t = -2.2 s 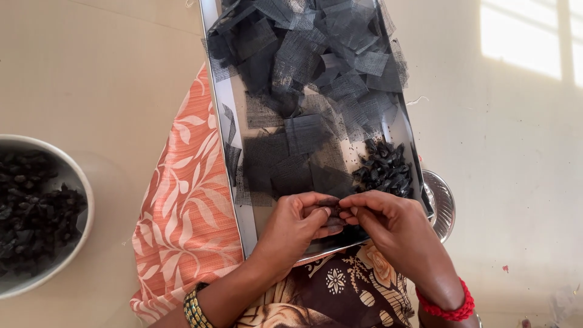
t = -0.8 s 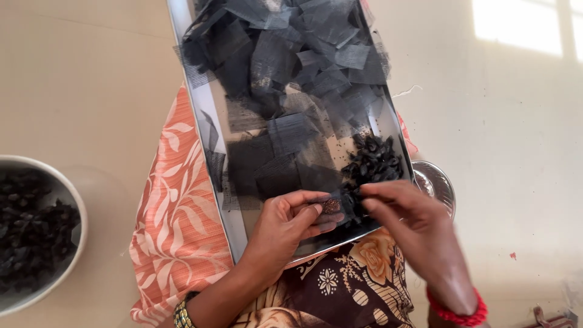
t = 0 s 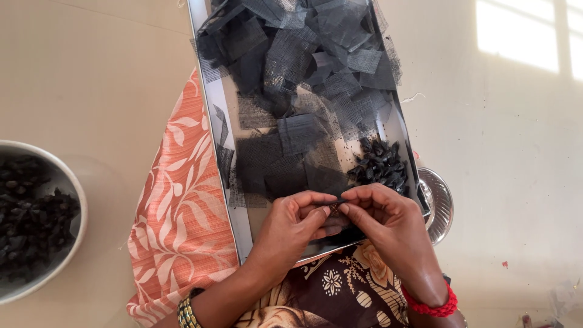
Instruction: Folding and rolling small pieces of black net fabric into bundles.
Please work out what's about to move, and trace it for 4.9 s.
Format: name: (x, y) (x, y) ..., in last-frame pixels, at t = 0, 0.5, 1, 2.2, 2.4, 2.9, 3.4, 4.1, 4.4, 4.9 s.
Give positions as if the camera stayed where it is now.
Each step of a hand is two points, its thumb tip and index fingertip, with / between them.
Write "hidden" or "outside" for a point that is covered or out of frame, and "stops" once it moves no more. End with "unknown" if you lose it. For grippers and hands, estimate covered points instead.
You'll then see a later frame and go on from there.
left hand: (327, 208)/(337, 203) (328, 206)/(338, 202) (324, 205)/(333, 202) (326, 203)/(334, 202) (327, 203)/(336, 201) (324, 204)/(335, 201) (325, 204)/(335, 203) (324, 205)/(335, 198) (321, 198)/(334, 198) (318, 198)/(331, 199)
right hand: (348, 210)/(344, 197) (349, 211)/(345, 191) (337, 215)/(336, 197) (348, 216)/(348, 196) (347, 211)/(346, 193) (344, 214)/(343, 195) (338, 212)/(340, 186) (340, 220)/(346, 178) (339, 223)/(346, 179) (330, 235)/(335, 208)

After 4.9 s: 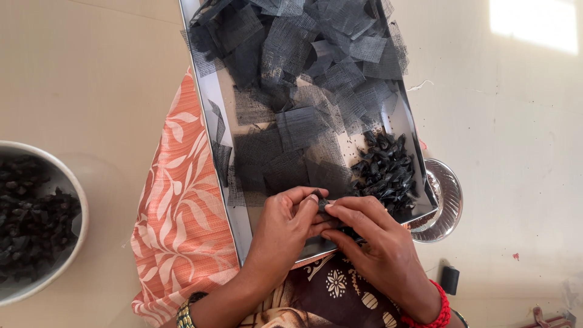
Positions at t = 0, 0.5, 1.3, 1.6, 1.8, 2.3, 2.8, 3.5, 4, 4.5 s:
small black net square: (324, 205) (327, 206) (347, 204) (350, 208) (350, 208) (347, 209) (347, 215) (357, 215) (356, 216) (351, 214)
left hand: (316, 197)/(330, 197) (319, 197)/(329, 184) (341, 214)/(340, 202) (338, 209)/(344, 206) (339, 214)/(342, 207) (340, 212)/(343, 206) (343, 215)/(338, 207) (346, 218)/(347, 207) (344, 218)/(349, 212) (342, 219)/(344, 213)
right hand: (328, 236)/(332, 208) (345, 220)/(340, 207) (371, 208)/(364, 201) (370, 210)/(361, 200) (364, 213)/(357, 199) (355, 213)/(349, 201) (353, 217)/(343, 206) (362, 214)/(353, 209) (360, 216)/(354, 209) (354, 223)/(350, 210)

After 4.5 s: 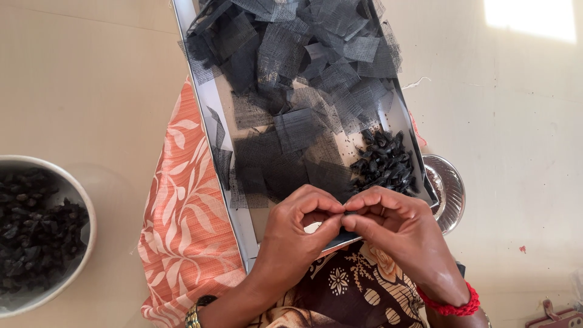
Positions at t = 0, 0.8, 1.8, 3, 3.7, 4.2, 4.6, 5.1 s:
small black net square: (349, 213) (343, 216) (347, 218) (355, 215) (354, 214) (363, 222) (355, 222) (410, 183)
left hand: (340, 219)/(341, 213) (339, 214)/(342, 208) (340, 220)/(343, 214) (347, 220)/(353, 211) (346, 216)/(353, 212) (353, 229)/(355, 224) (351, 227)/(352, 221) (330, 207)/(327, 180)
right hand: (352, 222)/(348, 210) (355, 222)/(346, 207) (355, 231)/(352, 212) (366, 219)/(360, 211) (366, 221)/(362, 211) (368, 223)/(361, 219) (365, 224)/(361, 217) (414, 182)/(413, 172)

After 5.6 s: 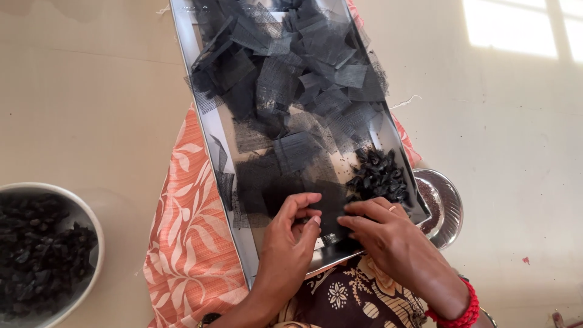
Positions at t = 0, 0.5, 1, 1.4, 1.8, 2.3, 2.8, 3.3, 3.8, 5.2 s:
long black net strip: (330, 210) (343, 215) (364, 218) (398, 263) (452, 113) (297, 86) stops
small black net square: hidden hidden hidden hidden (355, 221) (355, 221) (348, 215) (338, 215) (341, 218) (336, 228)
left hand: (318, 218)/(318, 199) (331, 215)/(324, 199) (335, 225)/(341, 215) (334, 237)/(341, 209) (329, 219)/(338, 216) (314, 212)/(326, 208) (313, 213)/(317, 192) (338, 228)/(342, 218) (326, 219)/(334, 214) (330, 223)/(341, 222)
right hand: (352, 238)/(342, 218) (369, 230)/(359, 213) (395, 225)/(388, 211) (462, 269)/(453, 260) (477, 116)/(467, 113) (359, 88)/(363, 62) (349, 227)/(345, 197) (352, 221)/(344, 208) (420, 203)/(418, 197) (353, 226)/(345, 219)

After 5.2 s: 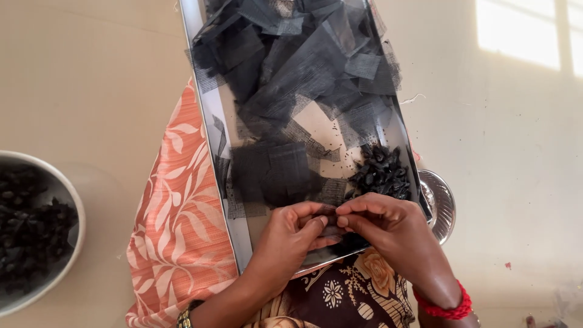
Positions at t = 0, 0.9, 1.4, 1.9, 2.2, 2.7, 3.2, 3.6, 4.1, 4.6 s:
small black net square: (332, 221) (339, 223) (344, 221) (339, 218) (334, 219) (330, 220) (345, 217) (354, 220) (350, 216) (358, 221)
left hand: (326, 216)/(337, 215) (326, 217)/(339, 218) (328, 215)/(341, 214) (328, 215)/(339, 212) (326, 213)/(337, 210) (328, 210)/(335, 211) (335, 213)/(348, 206) (341, 221)/(350, 210) (347, 226)/(340, 220) (351, 231)/(353, 217)
right hand: (349, 221)/(341, 213) (410, 216)/(397, 212) (453, 195)/(456, 184) (355, 221)/(349, 203) (348, 227)/(343, 218) (337, 245)/(343, 221) (366, 223)/(358, 214) (373, 226)/(369, 217) (358, 230)/(356, 207) (366, 220)/(364, 212)

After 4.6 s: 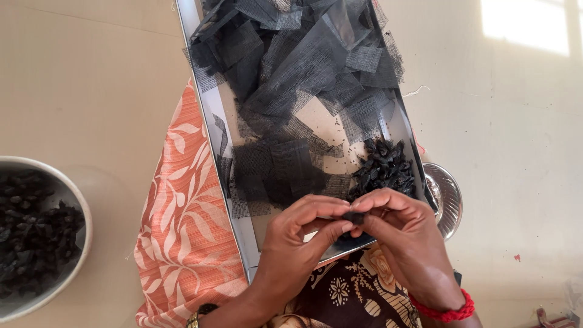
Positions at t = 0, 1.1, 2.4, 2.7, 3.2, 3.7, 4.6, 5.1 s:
small black net square: (353, 218) (347, 218) (349, 224) (348, 218) (327, 203) (327, 202) (349, 224) (352, 231)
left hand: (346, 228)/(347, 214) (343, 227)/(345, 219) (343, 225)/(347, 219) (336, 214)/(345, 208) (318, 200)/(329, 196) (325, 205)/(331, 193) (346, 229)/(347, 225) (345, 230)/(351, 228)
right hand: (361, 217)/(359, 209) (357, 224)/(348, 213) (353, 237)/(350, 217) (359, 220)/(353, 213) (338, 201)/(337, 196) (352, 199)/(348, 192) (357, 221)/(348, 218) (360, 248)/(354, 227)

